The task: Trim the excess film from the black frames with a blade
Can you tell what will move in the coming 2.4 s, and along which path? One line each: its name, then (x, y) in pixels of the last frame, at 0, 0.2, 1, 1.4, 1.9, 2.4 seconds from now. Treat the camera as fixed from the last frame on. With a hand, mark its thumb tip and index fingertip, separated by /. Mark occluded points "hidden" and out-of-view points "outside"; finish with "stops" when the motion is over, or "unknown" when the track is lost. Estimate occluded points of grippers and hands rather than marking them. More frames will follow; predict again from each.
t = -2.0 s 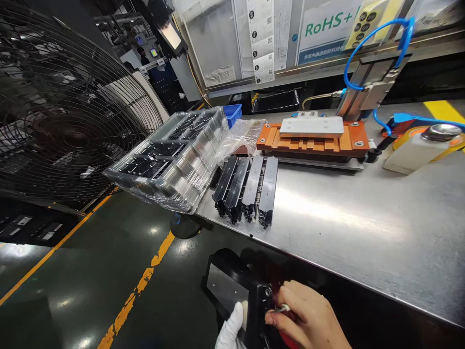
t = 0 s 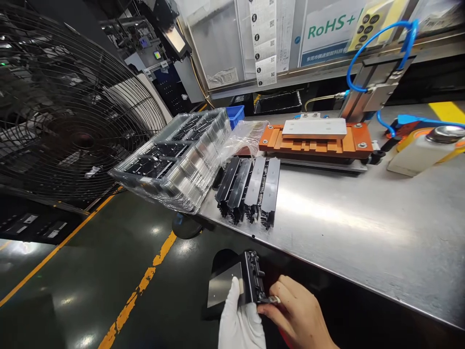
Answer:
black plastic frame with film window: (234, 281) (230, 281) (201, 303) (210, 289) (211, 289) (216, 280)
slim metal blade knife: (273, 301) (274, 295) (271, 314) (311, 287) (312, 286) (307, 287)
left hand: (228, 287)/(234, 280) (236, 290)/(232, 277) (236, 296)/(237, 289) (233, 291)/(241, 286) (235, 285)/(241, 275) (243, 285)/(237, 270)
right hand: (258, 303)/(273, 307) (266, 300)/(268, 304) (265, 301)/(266, 333) (268, 297)/(274, 286) (270, 296)/(272, 283) (273, 299)/(279, 293)

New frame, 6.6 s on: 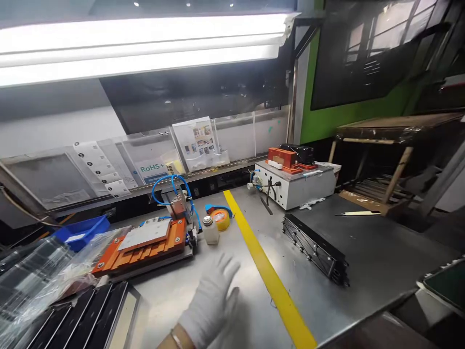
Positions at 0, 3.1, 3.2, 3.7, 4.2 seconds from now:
slim metal blade knife: (359, 213) hidden hidden outside hidden

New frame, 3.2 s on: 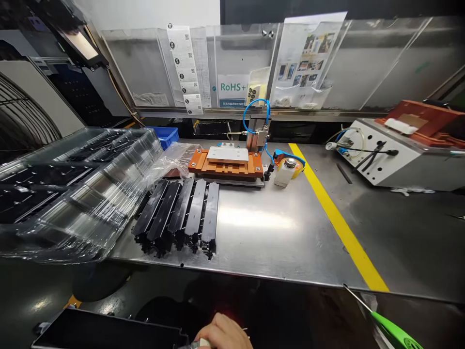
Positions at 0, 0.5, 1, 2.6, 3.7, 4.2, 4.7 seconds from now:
slim metal blade knife: hidden outside outside outside (197, 320) (198, 322) (199, 324)

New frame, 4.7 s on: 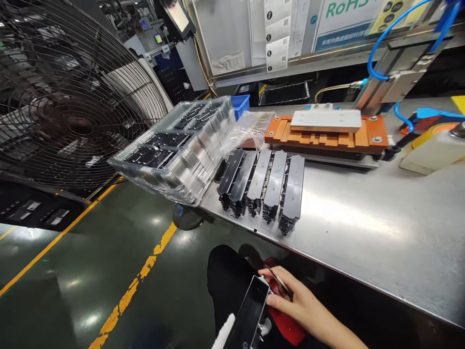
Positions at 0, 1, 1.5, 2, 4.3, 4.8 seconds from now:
black plastic frame with film window: (248, 318) (209, 277) (208, 275) (209, 283) (212, 270) (214, 271)
slim metal blade knife: (280, 284) hidden hidden (277, 273) hidden hidden

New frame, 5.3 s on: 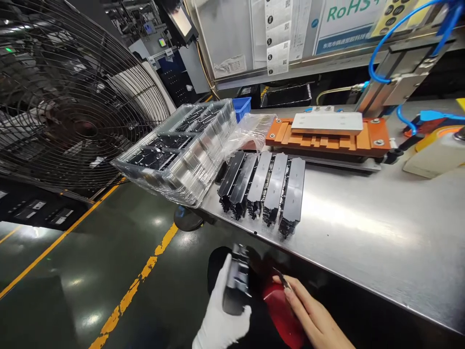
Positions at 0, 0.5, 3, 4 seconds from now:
black plastic frame with film window: (235, 295) (259, 318) (253, 301) (225, 293)
slim metal blade knife: (283, 281) (293, 301) (284, 303) (280, 321)
right hand: (284, 292)/(271, 284) (275, 304)/(300, 315) (285, 314)/(284, 329) (268, 302)/(267, 317)

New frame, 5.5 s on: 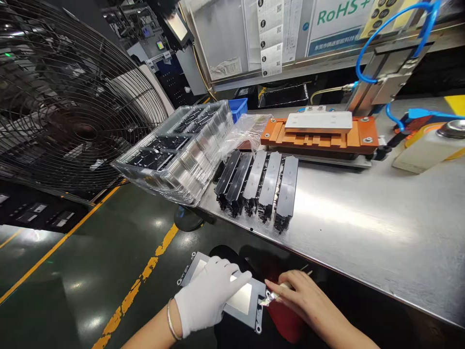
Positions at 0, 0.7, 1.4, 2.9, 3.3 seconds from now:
black plastic frame with film window: (224, 292) (225, 289) (223, 288) (242, 292) (242, 293)
slim metal blade knife: (282, 289) (278, 309) (282, 305) (285, 309) (282, 315)
left hand: (221, 303)/(248, 277) (224, 299)/(243, 262) (224, 295)/(241, 259) (238, 313)/(247, 307) (238, 314)/(254, 299)
right hand: (280, 293)/(264, 283) (267, 297)/(270, 317) (273, 291)/(271, 308) outside/(288, 330) outside/(293, 333)

